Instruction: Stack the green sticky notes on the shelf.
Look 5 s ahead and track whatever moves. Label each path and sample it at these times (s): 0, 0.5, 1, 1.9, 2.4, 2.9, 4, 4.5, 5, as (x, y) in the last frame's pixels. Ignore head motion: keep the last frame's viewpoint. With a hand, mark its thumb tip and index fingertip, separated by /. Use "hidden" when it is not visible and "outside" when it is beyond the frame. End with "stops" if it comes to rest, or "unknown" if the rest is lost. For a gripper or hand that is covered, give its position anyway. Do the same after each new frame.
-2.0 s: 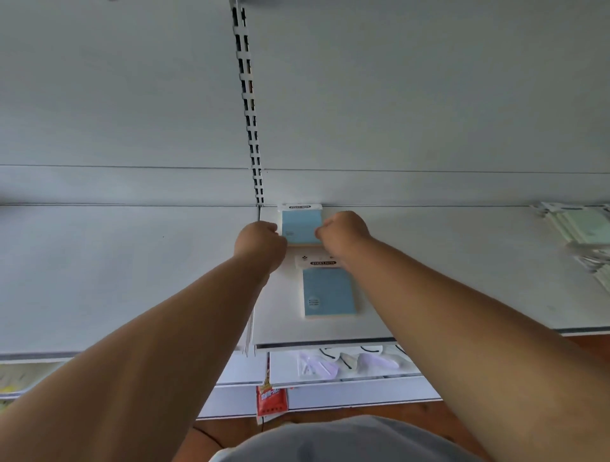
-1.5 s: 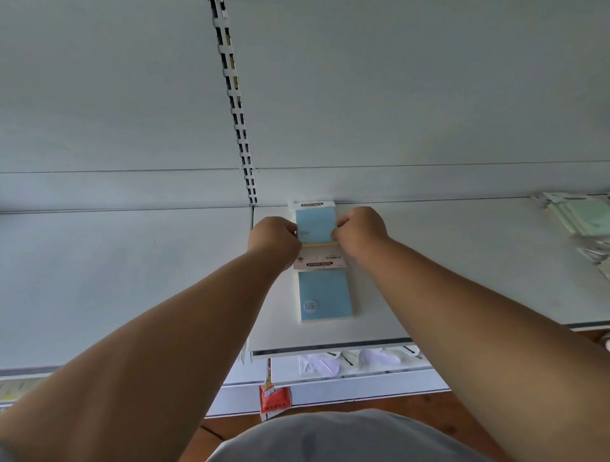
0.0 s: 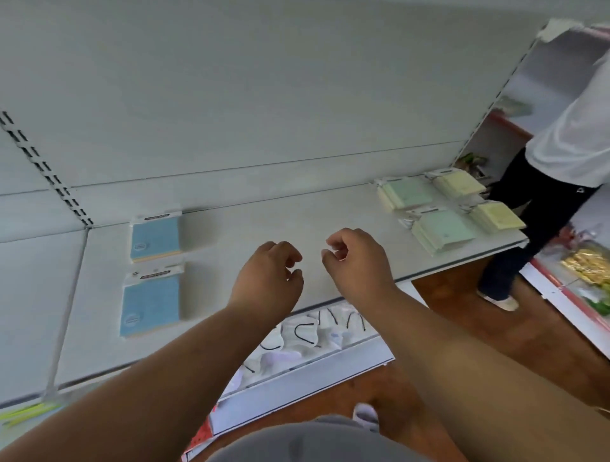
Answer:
green sticky note stack: (404, 192) (404, 192) (405, 190) (324, 209) (313, 212) (275, 204) (288, 209) stops
left hand: (294, 268)/(299, 257) (411, 228)/(406, 221) (401, 195)/(402, 200) (322, 231)/(310, 209) (307, 228)/(297, 204) (265, 212)/(270, 214) (281, 204)/(276, 221) (272, 213)/(264, 212) (356, 218)/(361, 212)
right hand: (324, 249)/(327, 242) (435, 208)/(432, 204) (417, 192)/(419, 196) (342, 218)/(336, 199) (327, 218)/(321, 206) (284, 200)/(290, 212) (299, 198)/(306, 210) (315, 198)/(315, 211) (379, 196)/(374, 194)

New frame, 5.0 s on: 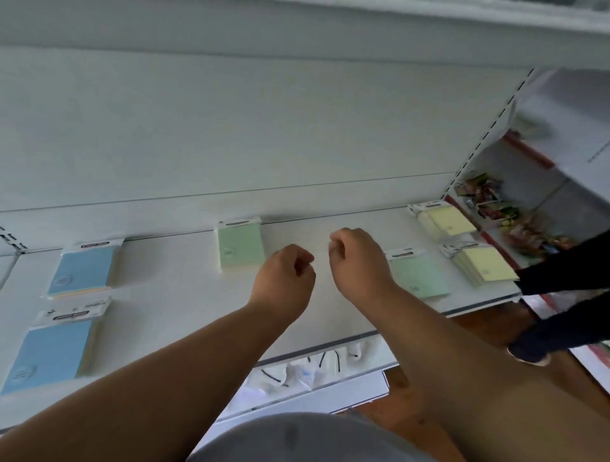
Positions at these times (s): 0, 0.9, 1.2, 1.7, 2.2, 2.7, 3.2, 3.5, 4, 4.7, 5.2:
green sticky note stack: (416, 274) (408, 279) (373, 289) (253, 290) (257, 282) (249, 304) stops
left hand: (304, 265)/(312, 257) (407, 287)/(401, 290) (368, 289)/(352, 279) (245, 330)/(236, 290) (253, 319)/(243, 281) (239, 306)/(232, 318) (221, 316)/(226, 315) (234, 338)/(227, 308) (225, 343)/(221, 334) (225, 308)/(218, 287) (227, 338)/(219, 310)
right hand: (334, 239)/(332, 235) (410, 259)/(415, 270) (374, 271)/(373, 284) (262, 304)/(268, 273) (264, 292)/(273, 272) (245, 278)/(267, 296) (266, 286)/(271, 294) (268, 296)/(278, 318) (263, 336)/(270, 326) (253, 287)/(262, 276) (263, 329)/(272, 312)

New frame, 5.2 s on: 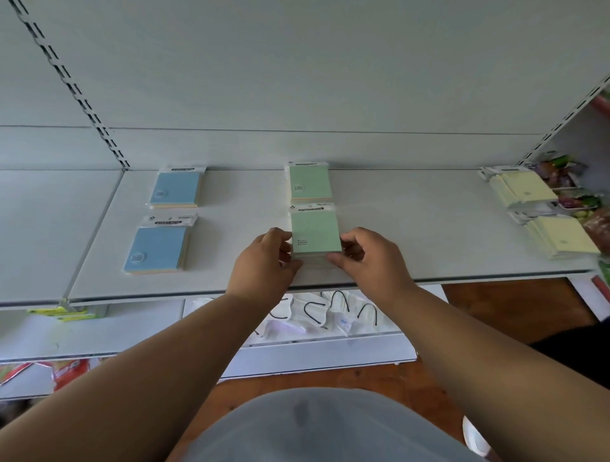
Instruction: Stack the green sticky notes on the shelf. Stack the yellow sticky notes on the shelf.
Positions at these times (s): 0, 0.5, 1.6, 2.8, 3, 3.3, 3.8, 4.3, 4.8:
yellow sticky note stack: (521, 187) (521, 187) (521, 187) (472, 178) (463, 186) (460, 187) (444, 182) stops
left hand: (295, 260)/(289, 235) (300, 254)/(291, 237) (523, 202)/(518, 197) (453, 198)/(448, 176) (444, 210)/(437, 182) (442, 201)/(437, 193) (436, 188)/(432, 194) (440, 197)/(423, 178) (427, 199)/(426, 185)
right hand: (328, 256)/(336, 244) (331, 251)/(335, 246) (555, 186)/(550, 179) (480, 193)/(486, 167) (472, 203)/(469, 180) (469, 197)/(466, 181) (454, 179)/(451, 188) (449, 194)/(456, 184) (462, 201)/(462, 193)

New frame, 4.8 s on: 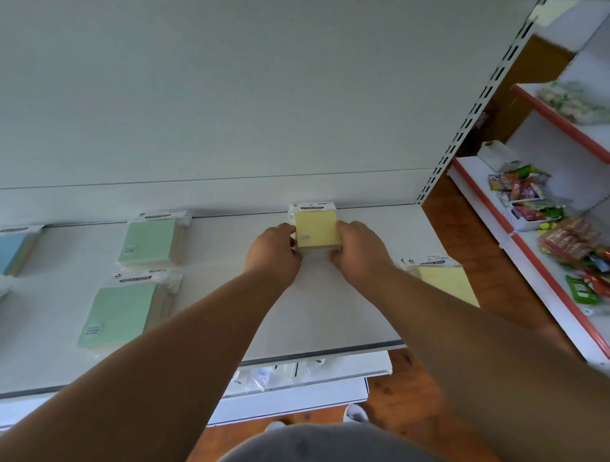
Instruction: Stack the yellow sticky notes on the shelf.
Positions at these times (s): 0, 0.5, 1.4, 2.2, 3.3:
yellow sticky note stack: (446, 282) (446, 282) (408, 293) (328, 283) (328, 292)
left hand: (293, 252)/(298, 233) (331, 287)/(329, 263) (413, 310)/(404, 313) (306, 315)/(301, 290) (310, 303)/(307, 310)
right hand: (336, 251)/(339, 241) (356, 258)/(361, 235) (433, 296)/(441, 305) (342, 305)/(343, 282) (343, 288)/(358, 303)

